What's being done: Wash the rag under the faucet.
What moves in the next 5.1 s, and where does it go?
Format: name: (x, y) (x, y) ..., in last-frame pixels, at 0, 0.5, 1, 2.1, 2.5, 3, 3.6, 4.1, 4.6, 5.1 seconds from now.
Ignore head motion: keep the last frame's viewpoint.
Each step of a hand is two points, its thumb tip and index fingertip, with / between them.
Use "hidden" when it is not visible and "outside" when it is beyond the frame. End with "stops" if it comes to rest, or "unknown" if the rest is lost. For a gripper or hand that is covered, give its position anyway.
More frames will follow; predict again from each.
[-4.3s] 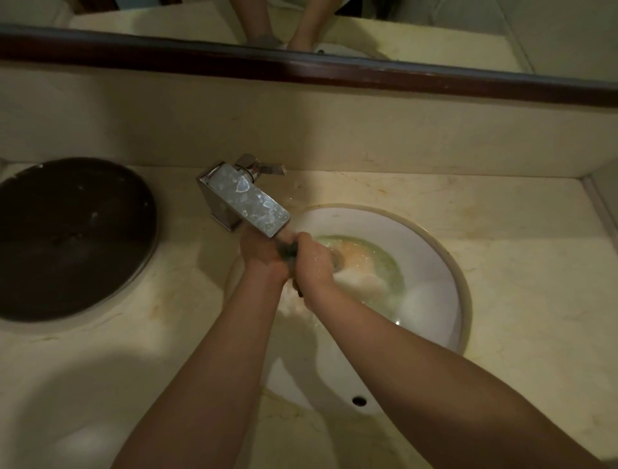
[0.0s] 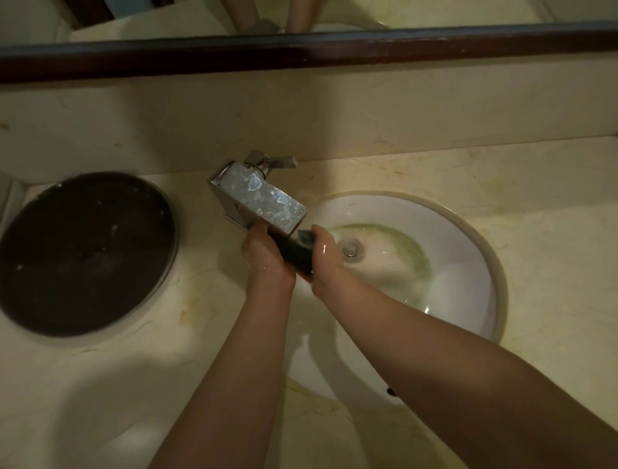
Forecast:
dark green rag: hidden (290, 239) (320, 246) (423, 268) (516, 304) (428, 270) (474, 245) (507, 268) (458, 278) (526, 279)

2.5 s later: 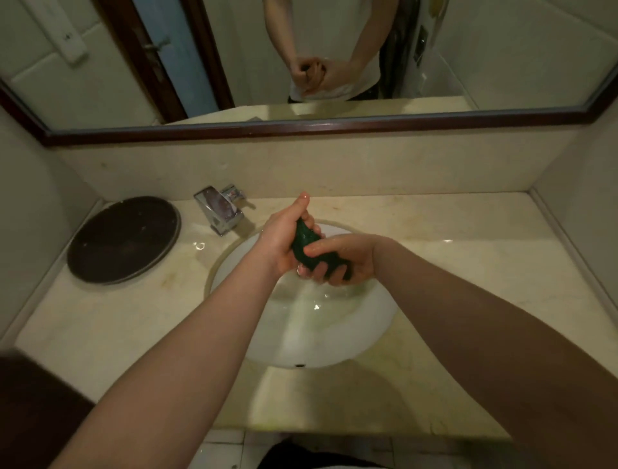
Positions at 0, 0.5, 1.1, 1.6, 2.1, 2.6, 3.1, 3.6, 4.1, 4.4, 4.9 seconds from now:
dark green rag: (317, 251) (290, 242) (299, 218) (299, 222) (302, 244) (315, 232) (312, 243) (290, 242) (275, 240) (275, 254) (262, 265)
left hand: (308, 197)/(305, 219) (282, 239)/(289, 233) (296, 214)/(275, 185) (294, 223)/(303, 199) (297, 261)/(294, 255) (291, 230)/(298, 218) (312, 202)/(310, 198) (267, 224)/(272, 221) (263, 245)/(261, 246) (262, 261)/(265, 267) (259, 287)/(253, 269)
right hand: (296, 260)/(294, 266) (301, 265)/(302, 264) (303, 246)/(312, 242) (303, 242)/(314, 242) (310, 256)/(311, 250) (320, 186)/(299, 238) unknown

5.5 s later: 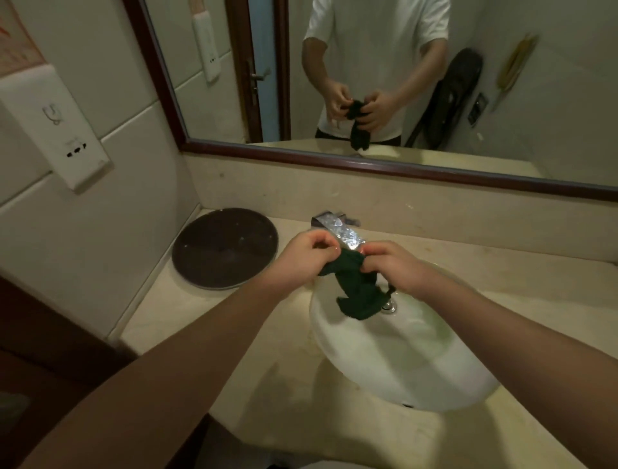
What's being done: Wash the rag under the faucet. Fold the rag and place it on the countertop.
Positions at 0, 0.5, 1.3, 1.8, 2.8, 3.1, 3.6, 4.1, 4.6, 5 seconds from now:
dark green rag: (357, 282) (316, 254) (182, 258) (205, 250) (226, 255) (231, 231) (244, 355) (247, 327) stops
left hand: (338, 249)/(340, 252) (285, 207)/(296, 176) (232, 188)/(252, 162) (152, 159)/(164, 131) (129, 183)/(137, 176) (112, 204)/(114, 191) (112, 415)/(121, 399) (152, 316)/(157, 301) (178, 312)/(180, 298) (317, 349)/(315, 336)
right hand: (359, 268)/(357, 271) (302, 223)/(312, 222) (236, 207)/(227, 175) (260, 235)/(275, 243) (338, 237)/(341, 250) (342, 221)/(335, 228) (340, 391)/(341, 392) (321, 293)/(326, 304) (314, 298)/(319, 302) (311, 309)/(307, 316)

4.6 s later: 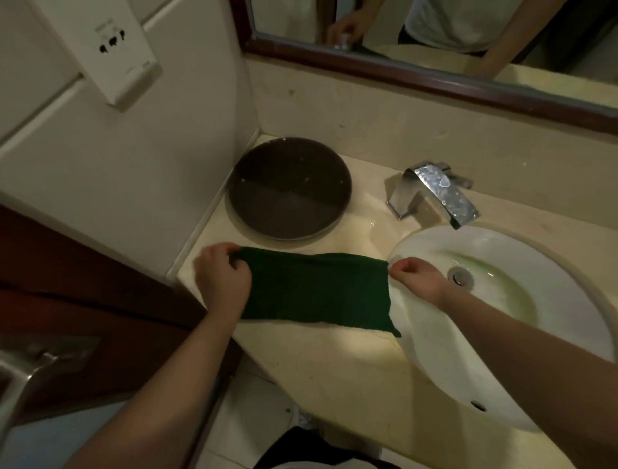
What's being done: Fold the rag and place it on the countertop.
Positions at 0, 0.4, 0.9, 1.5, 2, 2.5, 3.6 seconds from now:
dark green rag: (314, 288) (310, 287) (285, 288) (265, 287) (264, 281) (244, 283) (296, 199)
left hand: (237, 263)/(239, 248) (391, 335)/(389, 318) (360, 297)/(333, 280) (276, 317)/(276, 324) (301, 305)/(299, 307) (213, 302)/(213, 303) (274, 201)/(275, 195)
right hand: (390, 269)/(393, 273) (385, 281)/(376, 287) (323, 256)/(321, 255) (313, 248)/(313, 258) (300, 263)/(306, 273) (261, 245)/(264, 246) (316, 186)/(326, 179)

